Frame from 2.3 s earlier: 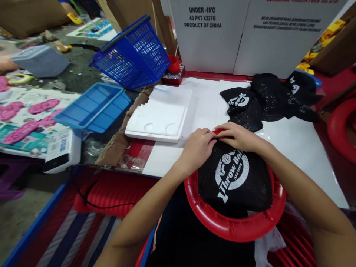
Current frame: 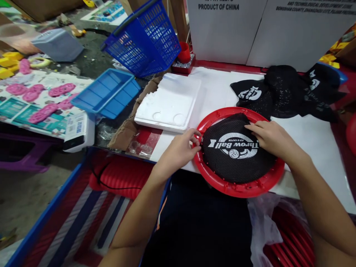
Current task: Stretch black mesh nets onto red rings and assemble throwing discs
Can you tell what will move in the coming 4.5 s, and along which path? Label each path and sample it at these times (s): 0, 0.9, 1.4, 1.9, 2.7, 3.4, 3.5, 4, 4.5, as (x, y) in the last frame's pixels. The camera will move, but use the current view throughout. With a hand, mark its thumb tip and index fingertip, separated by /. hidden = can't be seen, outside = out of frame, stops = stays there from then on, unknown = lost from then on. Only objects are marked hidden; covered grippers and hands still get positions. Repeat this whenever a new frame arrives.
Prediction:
red ring with black mesh net: (238, 151) (245, 179) (240, 179) (236, 178) (236, 178) (235, 179) (236, 178) (236, 181) (243, 155)
left hand: (199, 148)/(203, 138) (232, 153)/(227, 143) (222, 134)/(222, 137) (220, 129)/(220, 134) (230, 129)/(230, 133) (231, 127)/(230, 131) (235, 127)/(234, 130) (233, 134)/(231, 129) (221, 134)/(215, 135)
right hand: (257, 132)/(245, 126) (250, 146)/(239, 141) (257, 133)/(258, 136) (255, 134)/(256, 138) (247, 129)/(250, 135) (240, 132)/(239, 134) (241, 130)/(241, 134) (245, 126)/(243, 126) (261, 118)/(258, 125)

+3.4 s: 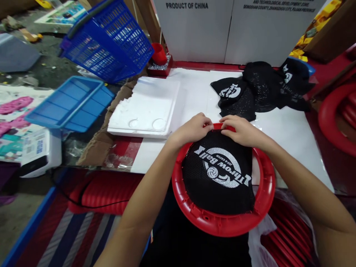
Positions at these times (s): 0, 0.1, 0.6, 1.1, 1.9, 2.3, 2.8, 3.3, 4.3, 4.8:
red ring with black mesh net: (223, 179) (223, 178) (223, 180) (227, 154) (224, 168) (223, 165) (223, 165) (227, 174) (222, 174) (221, 178)
left hand: (214, 127)/(214, 131) (217, 127)/(217, 130) (216, 134)/(214, 129) (203, 135)/(198, 137) (216, 141)/(213, 137) (216, 140)/(214, 136) (216, 140)/(212, 137) (214, 132)/(214, 132) (206, 127)/(212, 127) (219, 144)/(222, 136)
right hand: (222, 131)/(222, 134) (223, 129)/(223, 132) (226, 124)/(224, 125) (240, 115)/(239, 122) (219, 149)/(202, 149) (219, 154)/(199, 155) (221, 150)/(201, 153) (235, 141)/(238, 143) (240, 128)/(237, 132) (231, 139)/(222, 134)

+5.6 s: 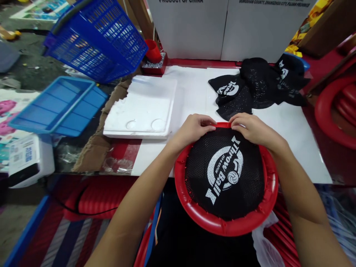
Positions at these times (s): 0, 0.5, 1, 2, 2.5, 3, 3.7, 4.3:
red ring with black mesh net: (226, 178) (227, 180) (226, 179) (232, 165) (233, 165) (230, 165) (229, 172) (231, 178)
left hand: (216, 128)/(218, 126) (226, 130)/(227, 132) (223, 129)/(225, 129) (212, 125)/(213, 125) (209, 126)/(211, 118) (205, 124)/(208, 122) (216, 130)/(217, 128) (220, 128)/(220, 131)
right hand: (233, 125)/(231, 131) (232, 127)/(228, 129) (227, 126)/(225, 131) (233, 127)/(233, 127) (211, 121)/(211, 123) (210, 121)/(210, 124) (243, 140)/(241, 140) (245, 129)/(244, 132)

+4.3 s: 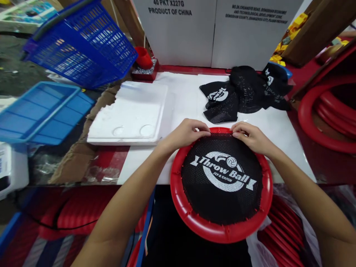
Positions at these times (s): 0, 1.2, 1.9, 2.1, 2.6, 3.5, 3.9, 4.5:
red ring with black mesh net: (221, 183) (221, 180) (221, 179) (221, 179) (218, 163) (217, 164) (215, 163) (224, 181)
smooth red cover ring: (333, 116) (333, 116) (333, 116) (333, 116) (333, 116) outside hidden hidden
left hand: (210, 133)/(210, 136) (216, 131)/(221, 125) (212, 130)/(217, 133) (212, 133)/(216, 134) (205, 129)/(205, 126) (211, 238)/(218, 248) (202, 203)/(202, 182) (232, 253)/(227, 196)
right hand: (234, 134)/(233, 136) (224, 129)/(225, 133) (223, 130)/(225, 134) (243, 125)/(243, 134) (289, 145)/(284, 142) (314, 125)/(329, 110) (241, 189)/(232, 168) (311, 262)/(293, 234)

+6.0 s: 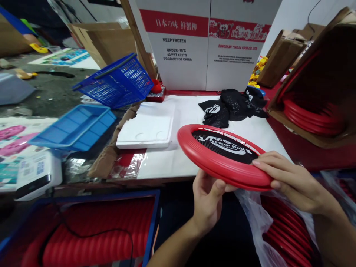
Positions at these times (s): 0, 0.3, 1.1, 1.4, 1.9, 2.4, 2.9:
red ring with black mesh net: (225, 159) (223, 162) (233, 163) (234, 161) (217, 161) (218, 166) (217, 166)
smooth red cover ring: (227, 154) (233, 153) (233, 160) (235, 159) (216, 161) (219, 164) (219, 167)
left hand: (222, 179)/(220, 166) (221, 181)/(218, 167) (229, 180)/(224, 161) (231, 180)/(227, 162) (212, 182)/(206, 184) (209, 197)/(200, 187) (193, 189)/(190, 184)
right hand: (270, 185)/(254, 165) (272, 188)/(258, 169) (282, 189)/(263, 166) (285, 196)/(267, 171) (237, 201)/(226, 190) (248, 182)/(248, 176) (253, 179)/(251, 174)

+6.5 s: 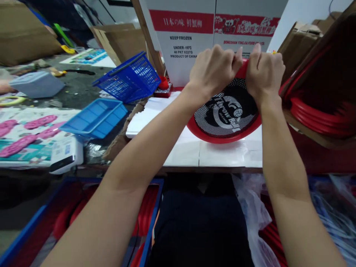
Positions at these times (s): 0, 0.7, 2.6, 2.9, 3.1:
red ring with black mesh net: (227, 104) (225, 116) (224, 145) (236, 129) (235, 143)
smooth red cover ring: (227, 104) (225, 116) (223, 141) (236, 124) (232, 141)
left hand: (245, 53)/(230, 72) (212, 80)/(190, 102) (171, 127)/(191, 128) (148, 146)/(178, 141) (187, 198)/(198, 164)

